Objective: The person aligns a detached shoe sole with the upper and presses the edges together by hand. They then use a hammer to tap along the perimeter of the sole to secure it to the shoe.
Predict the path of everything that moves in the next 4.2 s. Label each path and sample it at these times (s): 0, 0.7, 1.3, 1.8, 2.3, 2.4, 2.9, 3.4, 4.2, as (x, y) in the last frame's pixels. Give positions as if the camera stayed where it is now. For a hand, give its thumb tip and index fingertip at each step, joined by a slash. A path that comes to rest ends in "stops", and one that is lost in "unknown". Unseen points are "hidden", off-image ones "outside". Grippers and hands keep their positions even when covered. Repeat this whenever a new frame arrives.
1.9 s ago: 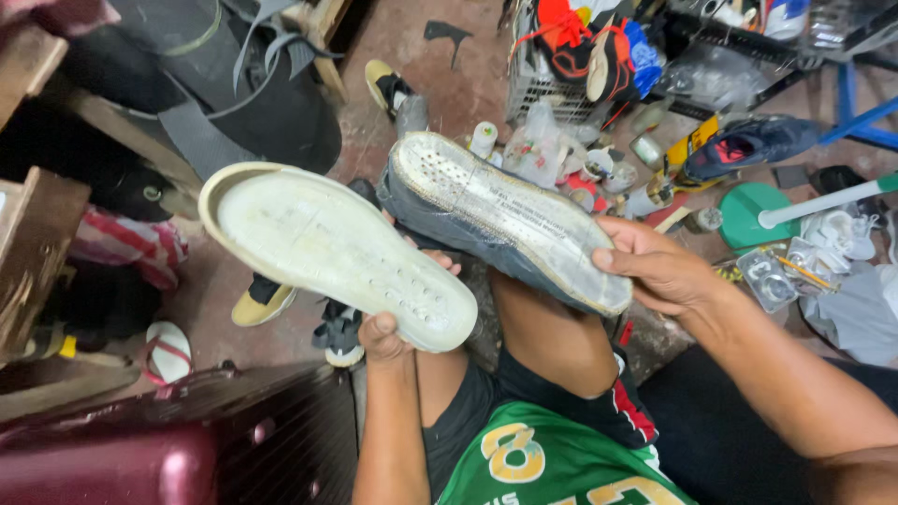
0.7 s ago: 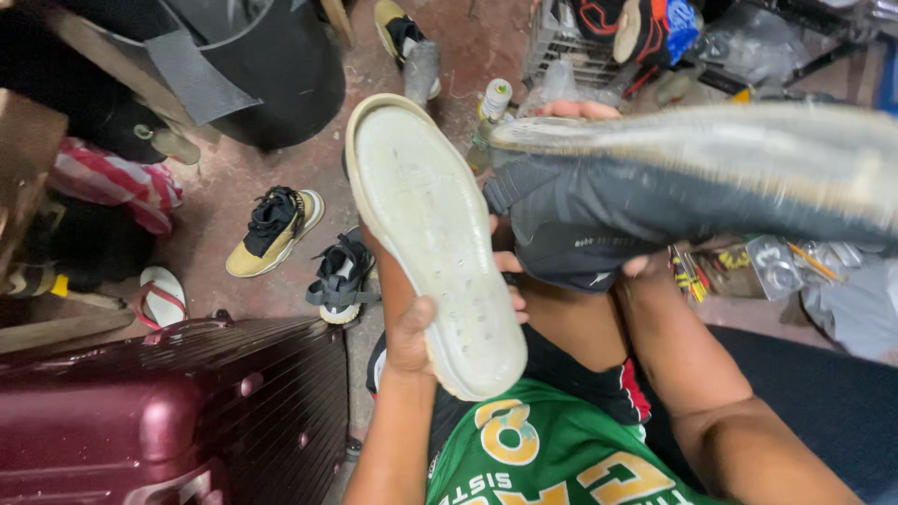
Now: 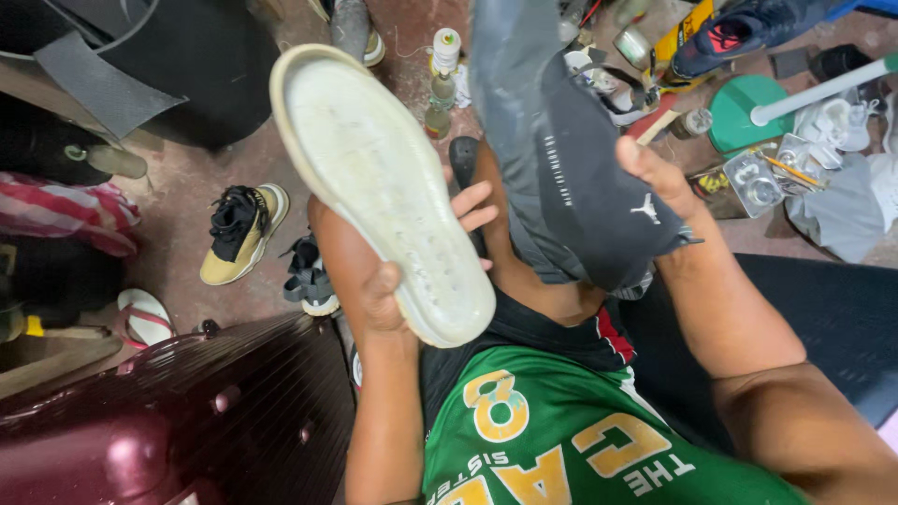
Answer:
cream-white shoe sole: (384, 196) (450, 173) (435, 157) (439, 134) (451, 173) (453, 177) (452, 193) stops
dark gray Jordan shoe upper: (568, 154) (581, 144) (560, 135) (512, 116) (469, 99) (461, 96) (455, 115) (451, 121) (450, 129)
left hand: (390, 275)/(441, 170) (441, 216)/(497, 157) (391, 170)/(487, 131) (395, 110)/(461, 106) (399, 118)/(465, 108) (400, 121)/(467, 111) (404, 135)/(451, 117) (402, 146)/(444, 121) (421, 154)/(445, 122)
right hand: (624, 136)/(555, 122) (581, 273)/(662, 134) (562, 184)/(612, 148) unknown

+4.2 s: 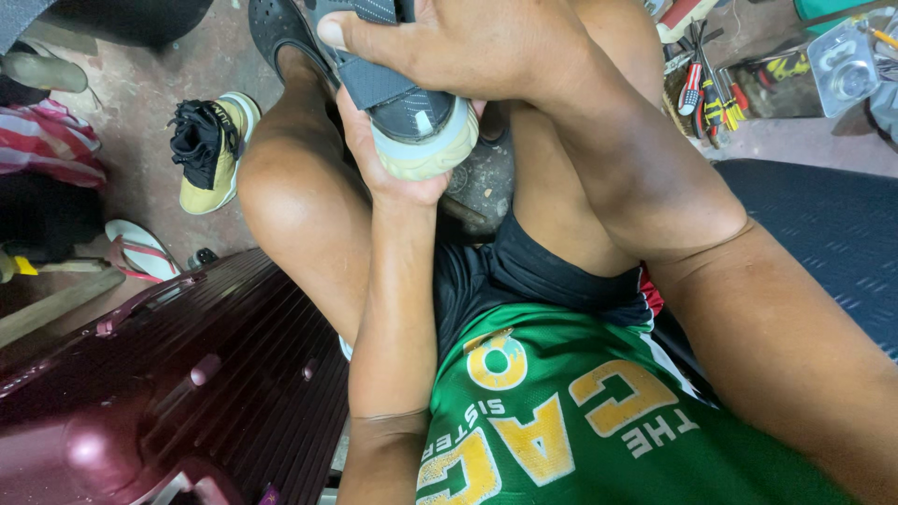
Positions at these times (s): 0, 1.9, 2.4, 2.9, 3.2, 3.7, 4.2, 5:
cream-white shoe sole: (420, 150) (416, 154) (415, 158) (377, 137) (343, 113) (331, 110) (201, 134) (256, 55)
dark gray Jordan shoe upper: (393, 67) (377, 75) (364, 78) (340, 69) (343, 68) (320, 76) (262, 138) (232, 189)
left hand: (365, 103)/(393, 49) (366, 112)/(370, 56) (334, 84)/(376, 50) (320, 73)/(358, 30) (299, 77)/(358, 23) (303, 95)/(362, 37) (281, 141)/(317, 39) (275, 161)/(336, 85)
right hand: (333, 27)/(369, 30) (326, 50)/(356, 16) (328, 66)/(353, 14) (363, 84)/(400, 43) (390, 91)/(441, 41) (405, 149)/(453, 92) (434, 249)/(410, 228) (386, 372)/(375, 348)

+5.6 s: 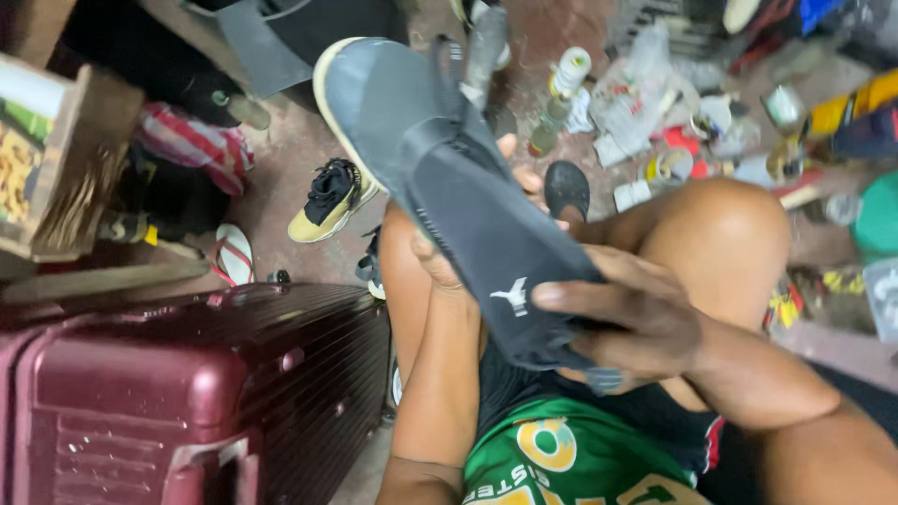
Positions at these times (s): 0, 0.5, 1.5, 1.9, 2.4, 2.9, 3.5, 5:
cream-white shoe sole: (358, 161) (432, 201) (558, 241) (570, 263) (570, 263) (568, 260) (561, 255) (530, 268)
dark gray Jordan shoe upper: (470, 210) (528, 259) (581, 363) (593, 386) (594, 383) (586, 388) (576, 382) (555, 378)
left hand: (429, 193)/(502, 144) (469, 266)/(528, 213) (590, 325)/(543, 255) (594, 340)/(557, 285) (605, 352)/(571, 280) (590, 331)/(569, 290) (560, 297)/(552, 260) (570, 296)/(528, 239)
right hand: (560, 346)/(585, 329) (644, 148)/(579, 79) (600, 249)/(549, 233) (608, 260)/(547, 249) (612, 290)/(545, 246) (583, 297)/(577, 217) (581, 298)/(578, 228) (568, 267)/(541, 242)

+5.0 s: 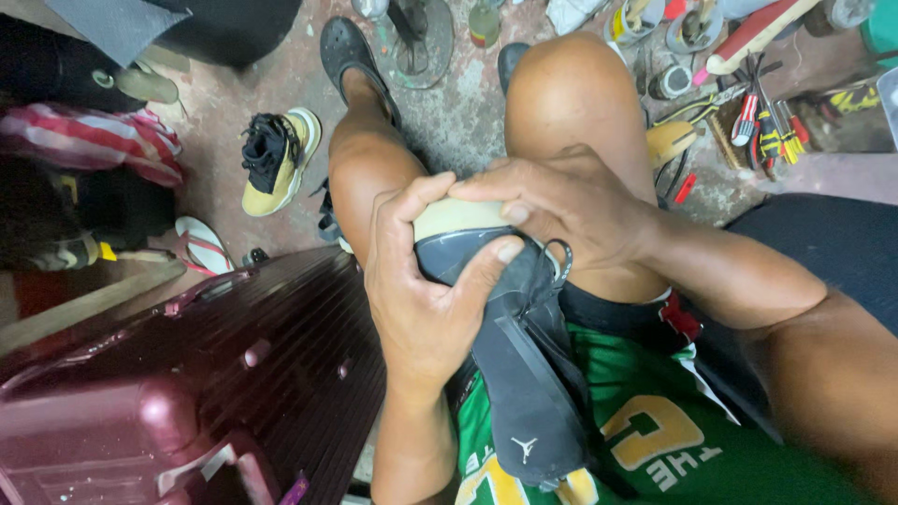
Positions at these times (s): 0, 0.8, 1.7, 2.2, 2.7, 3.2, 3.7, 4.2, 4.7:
cream-white shoe sole: (460, 217) (480, 222) (470, 230) (464, 246) (463, 229) (476, 214) (483, 189) (448, 215) (443, 220)
dark gray Jordan shoe upper: (512, 337) (522, 352) (523, 357) (532, 355) (537, 345) (451, 302) (454, 267) (449, 297) (451, 300)
left hand: (511, 240)/(444, 185) (502, 268)/(451, 187) (517, 250)/(482, 189) (517, 248)/(488, 197) (492, 253)/(471, 204) (329, 207)/(347, 156) (400, 268)/(375, 162) (441, 252)/(368, 187) (455, 268)/(356, 217)
right hand: (505, 205)/(470, 182) (539, 199)/(475, 174) (485, 202)/(450, 196) (478, 234)/(450, 212) (470, 207)/(442, 201) (500, 227)/(465, 247) (515, 213)/(487, 171) (473, 280)/(469, 207) (482, 266)/(481, 201)

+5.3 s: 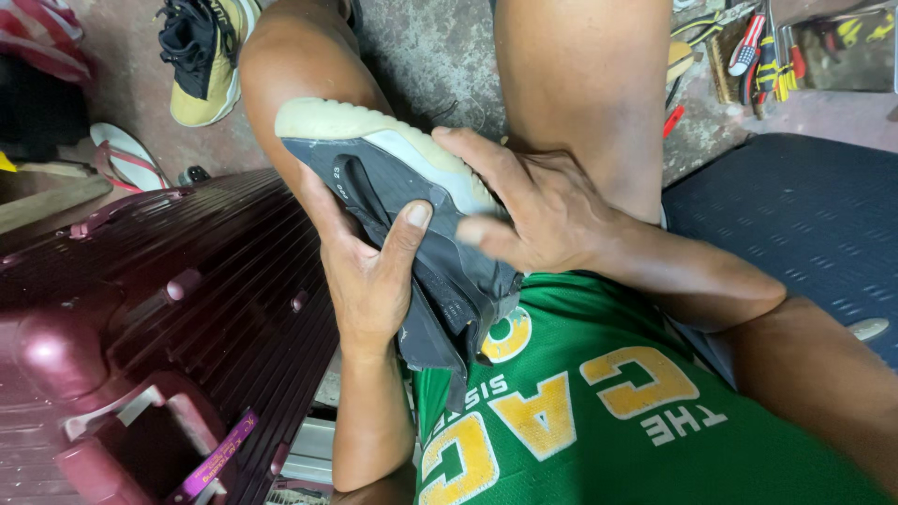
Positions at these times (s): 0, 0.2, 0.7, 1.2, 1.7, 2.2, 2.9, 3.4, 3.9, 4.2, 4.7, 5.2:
cream-white shoe sole: (417, 151) (419, 153) (428, 161) (433, 180) (433, 171) (439, 173) (497, 132) (513, 152) (510, 141) (504, 140) (483, 105) (488, 115)
dark gray Jordan shoe upper: (428, 250) (429, 252) (431, 248) (435, 261) (429, 259) (428, 253) (389, 171) (412, 129) (414, 103) (415, 100) (394, 69) (388, 82)
left hand: (424, 206)/(313, 143) (429, 206)/(320, 147) (423, 208)/(339, 141) (426, 225)/(355, 149) (435, 225)/(350, 137) (424, 218)/(337, 126) (236, 331)/(249, 214) (458, 215)/(370, 147) (459, 185)/(369, 122) (449, 148)/(371, 70) (441, 147)/(355, 89) (437, 148)/(324, 46)
right hand: (462, 233)/(459, 133) (456, 219)/(453, 123) (469, 208)/(439, 120) (467, 210)/(422, 126) (449, 187)/(400, 112) (460, 175)/(391, 111) (470, 61)/(407, 79) (477, 45)/(406, 68) (472, 36)/(416, 56) (512, 50)/(405, 75) (497, 42)/(422, 41) (503, 132)/(434, 105)

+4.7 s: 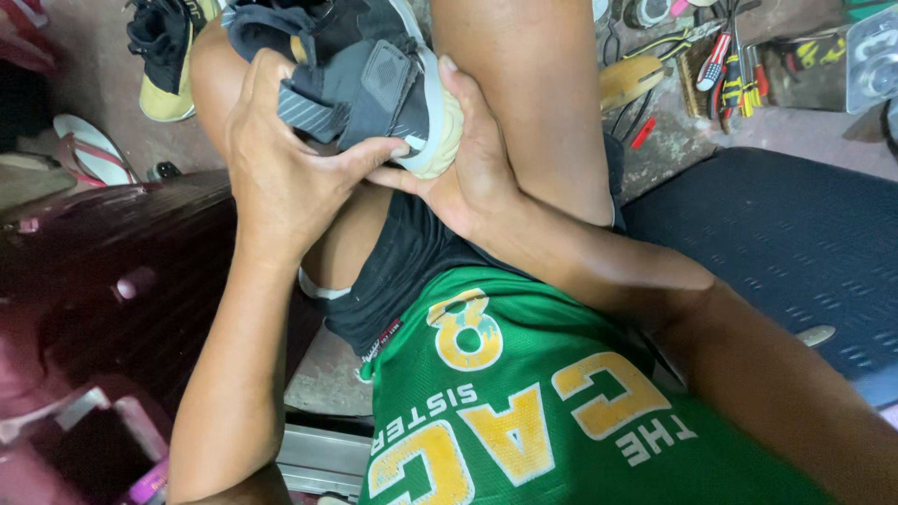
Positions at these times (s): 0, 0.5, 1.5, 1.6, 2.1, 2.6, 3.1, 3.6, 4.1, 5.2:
cream-white shoe sole: (441, 112) (443, 120) (459, 107) (460, 105) (443, 63) (340, 0) (287, 154) (323, 140) (294, 178) (273, 199)
dark gray Jordan shoe upper: (351, 73) (343, 84) (357, 87) (359, 85) (345, 81) (377, 161) (391, 121) (408, 89) (376, 137) (341, 150)
left hand: (398, 150)/(310, 89) (393, 151)/(276, 45) (399, 154)/(293, 66) (399, 159)/(293, 73) (415, 221)/(343, 193) (110, 254)/(59, 180) (47, 36)/outside (166, 14)/outside (152, 37)/outside (189, 121)/(61, 42)
right hand: (450, 51)/(383, 49) (454, 135)/(394, 111) (442, 151)/(419, 129) (440, 150)/(417, 132) (471, 125)/(428, 104) (468, 147)/(396, 130) (445, 161)/(372, 163) (575, 89)/(454, 47) (474, 188)/(426, 59) (393, 200)/(396, 87)

